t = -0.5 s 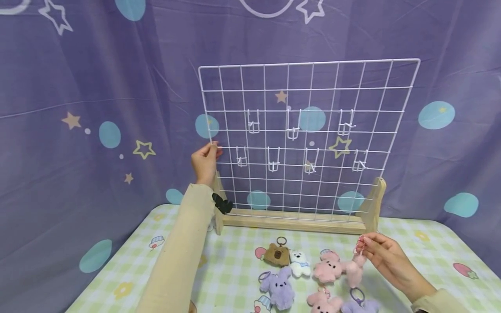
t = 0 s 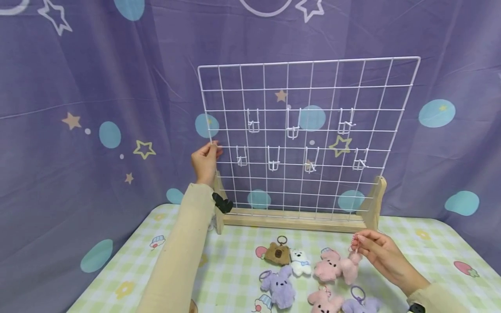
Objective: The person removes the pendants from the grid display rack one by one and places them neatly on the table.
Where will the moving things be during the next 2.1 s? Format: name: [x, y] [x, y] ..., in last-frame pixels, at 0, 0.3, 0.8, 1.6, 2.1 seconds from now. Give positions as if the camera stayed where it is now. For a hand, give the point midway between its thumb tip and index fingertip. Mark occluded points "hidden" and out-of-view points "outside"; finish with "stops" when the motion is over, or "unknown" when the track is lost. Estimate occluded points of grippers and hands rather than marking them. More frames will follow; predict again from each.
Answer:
pink plush keychain pendant: [352, 268] [360, 271] [365, 272] [375, 274] [373, 273]
right hand: [351, 239] [367, 244] stops

